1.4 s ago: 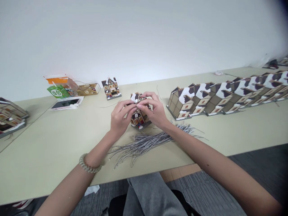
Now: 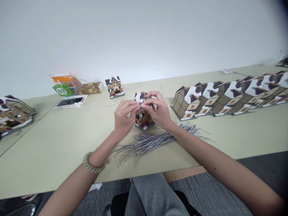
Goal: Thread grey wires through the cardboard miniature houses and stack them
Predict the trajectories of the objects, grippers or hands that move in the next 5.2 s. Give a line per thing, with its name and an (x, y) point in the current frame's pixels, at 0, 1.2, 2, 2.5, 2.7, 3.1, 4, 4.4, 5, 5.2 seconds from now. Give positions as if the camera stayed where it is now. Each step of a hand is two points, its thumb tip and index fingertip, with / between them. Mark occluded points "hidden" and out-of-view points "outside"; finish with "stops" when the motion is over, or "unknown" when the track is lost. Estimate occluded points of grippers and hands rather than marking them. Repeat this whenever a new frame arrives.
left hand: (139, 106)/(143, 108) (139, 106)/(143, 107) (140, 108)/(142, 109) (141, 108)/(143, 106) (142, 109)/(141, 103) (142, 111)/(139, 100) (141, 111)/(138, 100) (142, 112)/(136, 99) (142, 113)/(137, 96) (142, 113)/(138, 97)
right hand: (142, 105)/(142, 106) (143, 105)/(141, 106) (143, 105)/(142, 107) (143, 105)/(142, 106) (143, 106)/(142, 108) (142, 106)/(140, 109) (142, 109)/(139, 104) (138, 110)/(143, 89) (147, 101)/(149, 86) (149, 99)/(149, 87)

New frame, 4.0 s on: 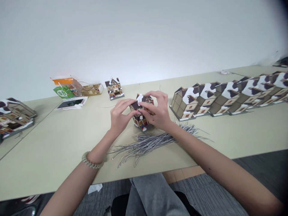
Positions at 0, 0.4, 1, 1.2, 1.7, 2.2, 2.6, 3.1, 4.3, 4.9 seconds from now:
cardboard miniature house: (142, 113) (143, 113) (144, 113) (144, 113) (145, 113) (144, 111) (125, 99) stops
left hand: (140, 112)/(137, 102) (141, 113)/(135, 100) (141, 114)/(136, 98) (141, 114)/(137, 98) (142, 114)/(139, 98) (139, 108)/(135, 100) (115, 96)/(117, 99) (114, 97)/(117, 100) (115, 98)/(112, 98) (114, 98)/(115, 99)
right hand: (141, 110)/(138, 105) (137, 111)/(141, 91) (145, 102)/(147, 88) (147, 101)/(148, 89) (147, 101)/(147, 90) (147, 99)/(150, 87) (140, 108)/(145, 109) (138, 120)/(139, 120) (141, 119)/(143, 125) (140, 121)/(141, 126)

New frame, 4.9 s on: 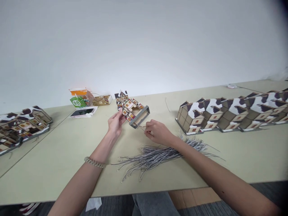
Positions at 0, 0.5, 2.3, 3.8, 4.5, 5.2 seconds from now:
cardboard miniature house: (134, 112) (135, 112) (35, 145) stops
cardboard miniature house: (190, 118) (190, 118) (190, 118) (194, 115) (130, 106) (128, 127)
thin grey wire: (141, 127) (140, 126) hidden hidden (59, 144) (59, 144)
left hand: (123, 109)/(124, 110) (122, 109)/(124, 109) (99, 134)/(94, 130) (212, 122)/(187, 97) (132, 105)/(121, 89) (126, 130)/(124, 106)
right hand: (147, 132)/(147, 137) (145, 132)/(146, 133) (142, 127)/(146, 130) unknown

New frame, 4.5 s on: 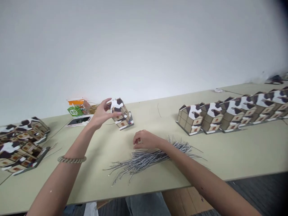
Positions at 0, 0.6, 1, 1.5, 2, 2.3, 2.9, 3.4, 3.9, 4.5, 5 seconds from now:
cardboard miniature house: (121, 114) (120, 134) (122, 133) (120, 131) (119, 130) (119, 130) (119, 130) (119, 130) (120, 131) (131, 135) (131, 136)
thin grey wire: hidden hidden (144, 136) (139, 117) (132, 126) (128, 130) (130, 132) (142, 126) (147, 123) (149, 122) (153, 132)
left hand: (121, 113)/(113, 99) (117, 136)/(117, 115) (124, 134)/(118, 115) (117, 131)/(115, 114) (127, 134)/(130, 133) (127, 133)/(129, 133) (127, 133)/(128, 135) (126, 132)/(125, 127) (121, 135)/(115, 119) (126, 132)/(128, 129) (128, 135)/(128, 127)
right hand: (134, 149)/(135, 146) (136, 155)/(135, 154) (138, 121)/(141, 121) (152, 108)/(155, 110) (148, 110)/(150, 111) (154, 106)/(157, 108) (132, 128)/(132, 125) (130, 132)/(131, 133) (133, 126)/(135, 128) (134, 127)/(134, 128) (132, 131)/(130, 133)

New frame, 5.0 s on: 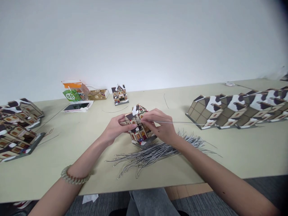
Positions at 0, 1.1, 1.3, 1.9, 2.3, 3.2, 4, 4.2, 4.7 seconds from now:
thin grey wire: (171, 122) (171, 121) (172, 122) (172, 122) (173, 123) (172, 123) (173, 129) (172, 135) (170, 140)
left hand: (138, 124)/(136, 116) (139, 127)/(136, 115) (139, 126)/(137, 115) (140, 127)/(137, 115) (140, 127)/(137, 115) (140, 127)/(137, 115) (141, 130)/(137, 115) (143, 131)/(138, 116) (140, 130)/(139, 112)

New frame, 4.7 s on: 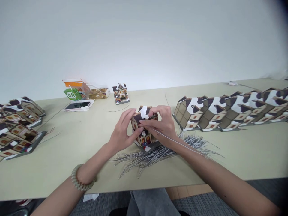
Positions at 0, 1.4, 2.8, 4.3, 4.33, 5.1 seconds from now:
thin grey wire: (172, 140) (168, 138) (165, 125) (156, 122) (156, 122) (149, 117)
left hand: (141, 129)/(140, 111) (141, 126)/(144, 128) (137, 123)/(139, 125) (135, 121)/(137, 120) (135, 121)/(137, 120) (135, 122)/(136, 125)
right hand: (143, 123)/(141, 125) (140, 124)/(137, 124) (144, 123)/(145, 123) (146, 120)/(142, 120) (146, 120)/(142, 120) (148, 119)/(146, 116)

